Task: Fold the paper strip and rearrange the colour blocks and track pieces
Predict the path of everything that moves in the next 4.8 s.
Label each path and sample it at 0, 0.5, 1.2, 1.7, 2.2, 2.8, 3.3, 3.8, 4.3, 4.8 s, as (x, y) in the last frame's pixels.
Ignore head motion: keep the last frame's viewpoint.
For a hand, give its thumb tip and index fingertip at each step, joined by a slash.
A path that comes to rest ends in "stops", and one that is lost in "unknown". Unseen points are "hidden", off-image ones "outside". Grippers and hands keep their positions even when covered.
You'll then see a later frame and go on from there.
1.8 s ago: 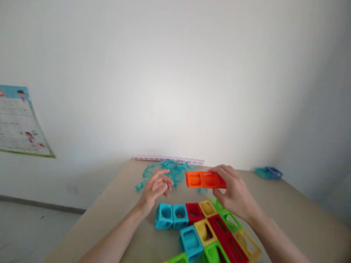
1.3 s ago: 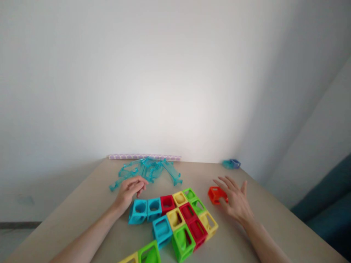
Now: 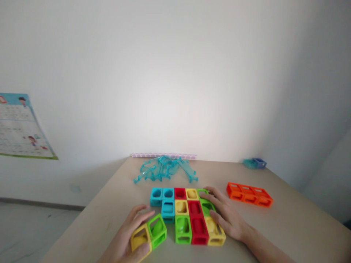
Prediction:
yellow cube block: (141, 241) (145, 236) (149, 231) (150, 220) stops
green cube block: (157, 230) (160, 228) (164, 226) stops

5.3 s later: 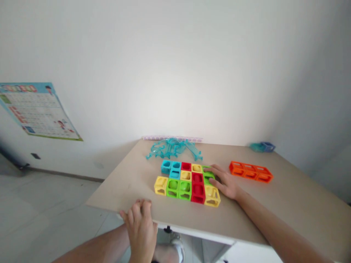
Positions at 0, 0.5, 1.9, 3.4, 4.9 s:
left hand: (146, 218)/(150, 205) (165, 181)/(164, 183) (171, 159)/(174, 161) (172, 158)/(170, 165) (168, 152)/(170, 160)
right hand: (209, 179)/(203, 170) (211, 179)/(205, 171) (234, 166)/(233, 161) (185, 163)/(184, 168) (171, 172)/(172, 163)

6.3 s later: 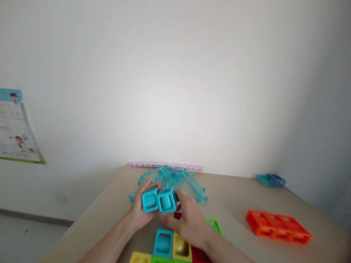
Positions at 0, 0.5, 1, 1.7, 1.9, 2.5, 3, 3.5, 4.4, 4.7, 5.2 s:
light blue cube block: (150, 200) (158, 192) (159, 186) (161, 190) (160, 189) (161, 191) (163, 194) (156, 186) (154, 180) (156, 178) (157, 177)
light blue cube block: (167, 200) (173, 195) (174, 194) (176, 192) (175, 191) (175, 191) (177, 194) (169, 183) (167, 187) stops
light blue cube block: (163, 243) (163, 243) (163, 243) (163, 243) (163, 243) (163, 243) (160, 242) (162, 211) (179, 195) (174, 198) (175, 201)
left hand: (154, 180)/(159, 188) (153, 178)/(165, 182) (161, 183)/(164, 181) (170, 198)/(172, 194) (169, 197)/(171, 194) (172, 196)/(173, 194) (174, 198)/(175, 197) (165, 189)/(165, 189) (160, 186)/(155, 178) (166, 189)/(162, 178) (168, 194)/(170, 184)
right hand: (165, 214)/(169, 203) (174, 199)/(174, 187) (173, 197)/(175, 185) (179, 190)/(177, 183) (177, 192)/(181, 179) (155, 259)/(165, 241) (157, 251)/(167, 235) (165, 217)/(171, 214) (178, 196)/(182, 178) (168, 206)/(170, 182) (173, 205)/(170, 179)

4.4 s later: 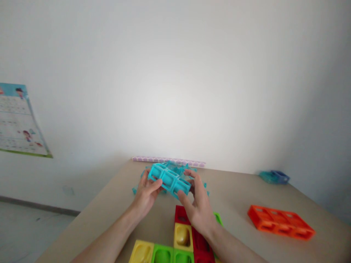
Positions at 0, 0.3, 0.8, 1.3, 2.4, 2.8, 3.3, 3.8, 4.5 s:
light blue cube block: (157, 174) (159, 172) (160, 171) (172, 166) (181, 172) (173, 177) (167, 173) stops
light blue cube block: (170, 180) (167, 181) (169, 182) (169, 181) (173, 187) (168, 194) (164, 190) (167, 192) (163, 188)
light blue cube block: (182, 188) (177, 191) (178, 194) (166, 198) (166, 205) (164, 210) (160, 208) (163, 208) (158, 204)
left hand: (163, 180)/(158, 172) (168, 182)/(165, 172) (171, 187)/(173, 178) (170, 184)/(172, 176) (167, 180)/(174, 187) (170, 186)/(172, 181) (163, 179)/(166, 179) (159, 181)/(169, 184) (159, 175)/(171, 188)
right hand: (181, 189)/(185, 172) (171, 199)/(173, 176) (175, 198)/(173, 173) (177, 187)/(178, 192) (181, 184)/(181, 171) (173, 189)/(175, 179) (169, 196)/(173, 182) (165, 204)/(171, 195) (164, 222)/(167, 196)

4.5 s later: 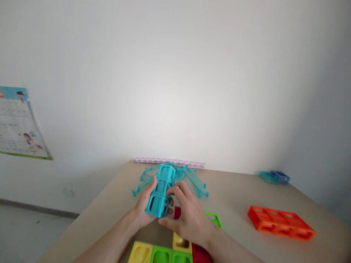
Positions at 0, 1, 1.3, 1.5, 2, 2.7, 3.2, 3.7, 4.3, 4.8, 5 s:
light blue cube block: (166, 175) (168, 175) (168, 175) (166, 172) (179, 182) (258, 223) (328, 260) outside (319, 250) stops
light blue cube block: (161, 188) (162, 191) (163, 192) (160, 186) (168, 197) (184, 194) (299, 254) outside (296, 245) stops
light blue cube block: (156, 205) (156, 211) (157, 210) (154, 203) (156, 218) (167, 197) (273, 248) (284, 259) (272, 240) stops
left hand: (158, 176)/(170, 189) (161, 180)/(167, 198) (160, 177)/(168, 187) (159, 180)/(166, 187) (162, 182)/(174, 189) (149, 174)/(142, 189) (151, 179)/(142, 189) (151, 182)/(141, 188) (158, 182)/(149, 191) (175, 201)/(177, 200) (177, 203)/(180, 204)
right hand: (163, 223)/(166, 197) (161, 227)/(166, 201) (163, 215)/(167, 191) (160, 227)/(161, 182) (156, 237)/(153, 191) (173, 202)/(171, 183) (275, 255)/(270, 232) (265, 225)/(260, 205) (257, 212)/(253, 197) (173, 215)/(173, 206) (173, 213)/(175, 206)

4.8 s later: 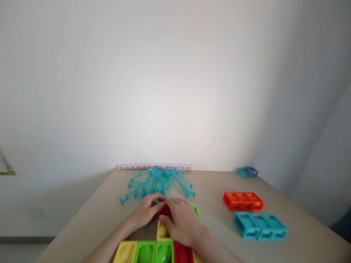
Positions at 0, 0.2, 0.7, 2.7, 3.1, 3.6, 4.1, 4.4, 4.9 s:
yellow cube block: (126, 253) (126, 253) (126, 253) (157, 196) (155, 196) (156, 199) (156, 202) (151, 198) (153, 199)
green cube block: (145, 253) (145, 253) (136, 255) (143, 219) stops
red, yellow and green six-cube block slab: (189, 237) (189, 237) (189, 237) (189, 237) (189, 237) (189, 237) (190, 236) (193, 241) (193, 246)
left hand: (165, 204)/(166, 203) (166, 205)/(169, 206) (164, 209)/(163, 210) unknown
right hand: (163, 217)/(163, 208) (163, 215)/(165, 209) (138, 243)/(141, 234) (155, 205)/(158, 201) (161, 201)/(156, 190) (165, 212)/(168, 214) (166, 209)/(169, 206) (174, 208)/(175, 205) (162, 226)/(168, 230)

